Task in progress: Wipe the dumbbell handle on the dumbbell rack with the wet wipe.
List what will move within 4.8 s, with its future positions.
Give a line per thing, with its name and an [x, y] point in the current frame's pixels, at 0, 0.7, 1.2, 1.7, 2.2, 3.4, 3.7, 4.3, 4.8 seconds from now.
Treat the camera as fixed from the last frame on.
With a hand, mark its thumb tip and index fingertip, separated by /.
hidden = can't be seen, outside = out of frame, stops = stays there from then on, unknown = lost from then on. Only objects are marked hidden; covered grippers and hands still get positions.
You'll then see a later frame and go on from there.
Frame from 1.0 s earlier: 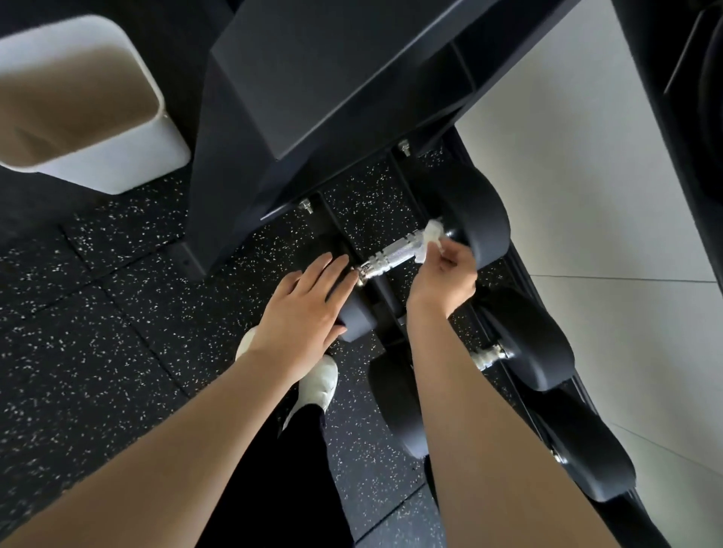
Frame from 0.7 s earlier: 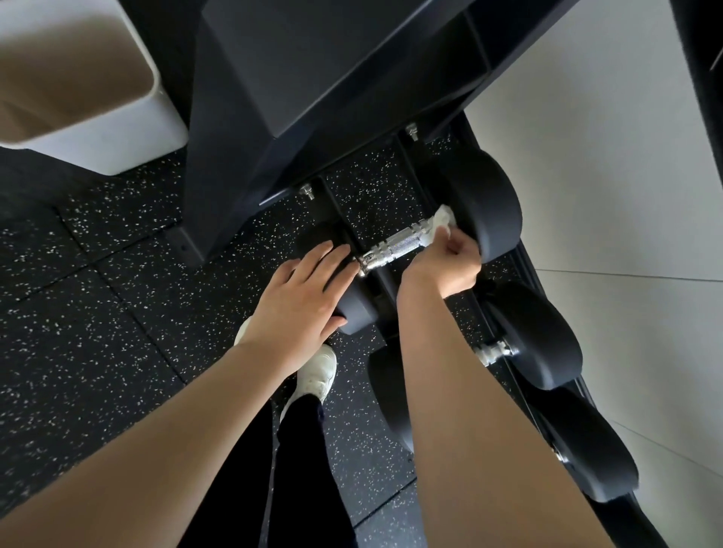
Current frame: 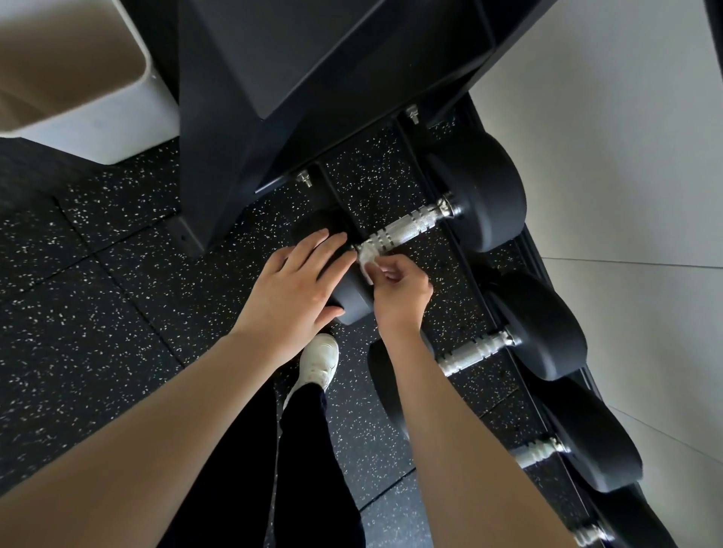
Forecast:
white wet wipe: [367, 261] [377, 264] [375, 264] [436, 229] [428, 227] [377, 259] [388, 252] [357, 235] [372, 221]
right hand: [370, 265]/[373, 264] [370, 270]/[376, 260] [378, 264]/[377, 254] [426, 232]/[436, 216] [415, 232]/[416, 214] [385, 250]/[382, 244] [399, 242]/[395, 235] [347, 218]/[356, 234] [371, 210]/[381, 224]

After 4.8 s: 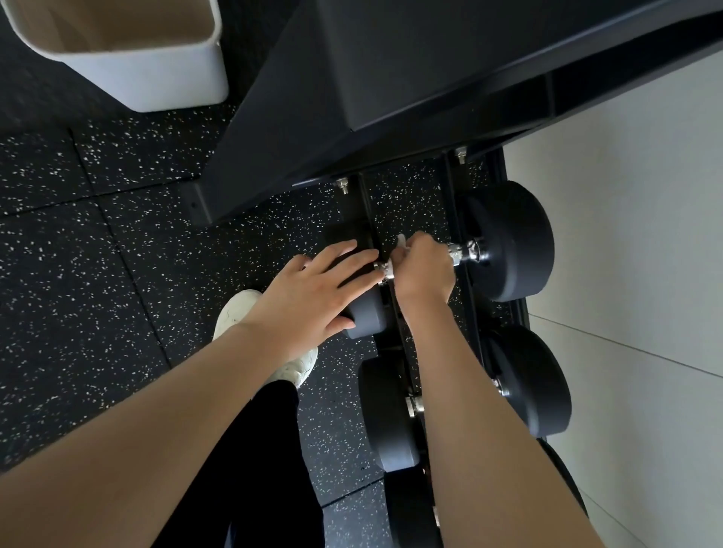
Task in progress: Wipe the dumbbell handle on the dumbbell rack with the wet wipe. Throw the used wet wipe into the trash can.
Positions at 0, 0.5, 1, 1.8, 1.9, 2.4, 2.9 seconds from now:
white wet wipe: [400, 244] [460, 232] [407, 291] [513, 381] [544, 405] hidden hidden
left hand: [347, 326]/[374, 267] [346, 327]/[373, 269] [346, 325]/[374, 267] [306, 363]/[282, 267] [152, 409]/[149, 233] unknown
right hand: [403, 234]/[408, 249] [463, 236]/[477, 241] [413, 282]/[415, 289] [518, 368]/[519, 398] [548, 388]/[542, 424] unknown

